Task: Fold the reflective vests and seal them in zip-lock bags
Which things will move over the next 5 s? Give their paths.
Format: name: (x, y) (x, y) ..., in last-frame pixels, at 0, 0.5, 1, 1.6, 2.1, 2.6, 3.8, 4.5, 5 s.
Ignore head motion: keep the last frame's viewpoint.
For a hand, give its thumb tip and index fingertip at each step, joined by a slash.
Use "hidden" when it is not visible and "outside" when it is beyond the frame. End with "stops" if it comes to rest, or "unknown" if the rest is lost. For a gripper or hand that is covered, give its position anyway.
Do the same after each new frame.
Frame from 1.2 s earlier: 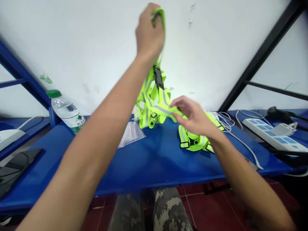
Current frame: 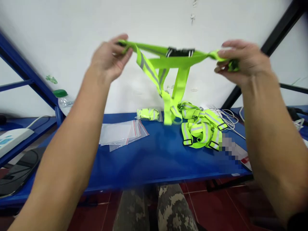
neon yellow reflective strap vest: (172, 71) (161, 126) (169, 129) (165, 127) (164, 127) (165, 128) (162, 129) stops
left hand: (126, 60)/(128, 49) (128, 142)/(129, 135) (164, 128)/(161, 129) (165, 123)/(161, 111) (155, 147)/(155, 141) (164, 145)/(165, 139) (167, 139)/(162, 143) (155, 136)/(156, 134) (151, 146)/(143, 138)

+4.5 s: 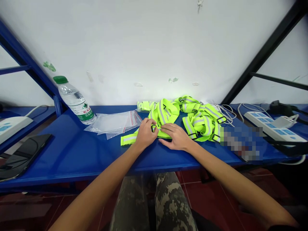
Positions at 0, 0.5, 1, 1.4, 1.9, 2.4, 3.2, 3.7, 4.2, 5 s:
left hand: (155, 127)/(156, 125) (151, 136)/(143, 128) (147, 131)/(141, 123) (165, 126)/(163, 113) (170, 136)/(166, 123) (169, 142)/(165, 130) (162, 132)/(162, 131) (165, 143)/(161, 126) (161, 137)/(166, 127) (160, 128)/(157, 128)
right hand: (162, 138)/(159, 131) (162, 136)/(158, 133) (163, 135)/(157, 131) (162, 136)/(161, 135) (171, 134)/(169, 134) (169, 137)/(168, 135) (162, 140)/(161, 132) (166, 129)/(162, 128) (163, 140)/(162, 131) (163, 133)/(162, 133)

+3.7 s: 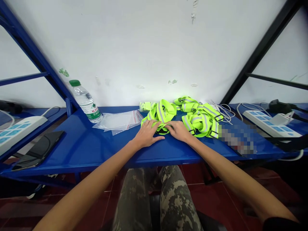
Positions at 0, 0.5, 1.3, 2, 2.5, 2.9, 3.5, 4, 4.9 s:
neon yellow reflective strap vest: (161, 116) (162, 117) (163, 118) (167, 120) (165, 126) (162, 122) (164, 120) (162, 118) (164, 121)
left hand: (165, 138)/(162, 123) (162, 133)/(166, 125) (161, 124)/(158, 125) (161, 125)/(163, 124) (158, 133)/(169, 128) (159, 132)/(169, 128) (159, 128)/(164, 126) (167, 127)/(164, 124) (160, 121)/(160, 120)
right hand: (166, 126)/(163, 126) (164, 135)/(163, 127) (163, 129)/(163, 129) (164, 126)/(167, 130) (159, 111)/(165, 112) (161, 102)/(162, 107) (165, 140)/(162, 125) (168, 128)/(164, 128) (164, 125)/(162, 125)

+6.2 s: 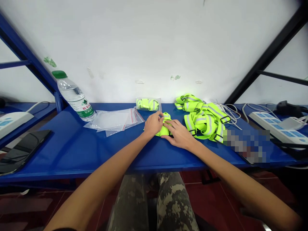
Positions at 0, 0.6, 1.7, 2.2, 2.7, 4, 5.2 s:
neon yellow reflective strap vest: (164, 126) (160, 123) (158, 124) (158, 124) (154, 122) (162, 119) (161, 122)
clear zip-lock bag: (116, 119) (116, 119) (116, 119) (116, 119) (116, 119) (135, 118) (133, 115)
left hand: (162, 118)/(164, 116) (156, 110)/(155, 115) (151, 114)/(154, 112) (153, 115)/(156, 112) (135, 118)/(133, 106) (152, 124)/(152, 115) (150, 117)/(154, 113)
right hand: (162, 138)/(161, 125) (160, 114)/(161, 117) (153, 131)/(154, 116) (152, 128)/(155, 119) (153, 127)/(153, 117) (160, 123)/(162, 112) (159, 127)/(160, 116)

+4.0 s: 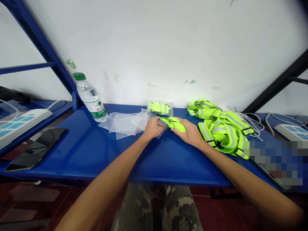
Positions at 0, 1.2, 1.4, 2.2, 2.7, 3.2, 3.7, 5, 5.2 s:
neon yellow reflective strap vest: (175, 124) (173, 127) (174, 127) (173, 128) (174, 128) (176, 129) (174, 126) (179, 128) (181, 129)
clear zip-lock bag: (147, 122) (146, 119) (146, 119) (144, 118) (150, 119) (153, 114) (156, 110) (169, 113) (170, 113)
left hand: (164, 129)/(163, 120) (162, 122)/(167, 118) (162, 123)/(167, 117) (162, 123)/(165, 117) (169, 121)/(172, 116) (172, 125)/(175, 119) (173, 124)/(176, 119) (179, 137)/(184, 122) (183, 141)/(183, 120)
right hand: (173, 129)/(175, 118) (172, 133)/(172, 121) (172, 133)/(171, 120) (171, 134)/(168, 124) (171, 133)/(172, 122) (171, 134)/(177, 125) (173, 134)/(174, 125) (180, 136)/(179, 124) (189, 135)/(179, 122)

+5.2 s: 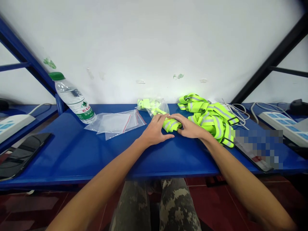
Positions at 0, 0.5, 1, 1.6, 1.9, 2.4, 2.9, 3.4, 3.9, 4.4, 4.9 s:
neon yellow reflective strap vest: (170, 124) (165, 116) (164, 111) (164, 110) (165, 109) (168, 110) (167, 111) (166, 112) (166, 111) (171, 113) (162, 127)
clear zip-lock bag: (157, 109) (162, 109) (163, 110) (164, 111) (165, 110) (168, 112) (167, 113) (166, 113) (166, 112) (171, 113) (163, 123)
left hand: (173, 136)/(171, 116) (162, 125)/(169, 116) (156, 122)/(161, 120) (167, 123)/(166, 118) (163, 118)/(164, 117) (160, 119)/(164, 117) (159, 122)/(162, 122) (157, 127)/(159, 124) (160, 118)/(163, 107) (179, 115)/(174, 97) (170, 106)/(165, 112)
right hand: (178, 130)/(167, 117) (171, 124)/(171, 121) (171, 123)/(171, 123) (173, 125)/(171, 123) (173, 124)/(172, 124) (177, 122)/(176, 122) (176, 126)/(173, 128) (174, 127)/(174, 128) (170, 123)/(168, 120) (182, 115)/(177, 111) (177, 113)/(177, 118)

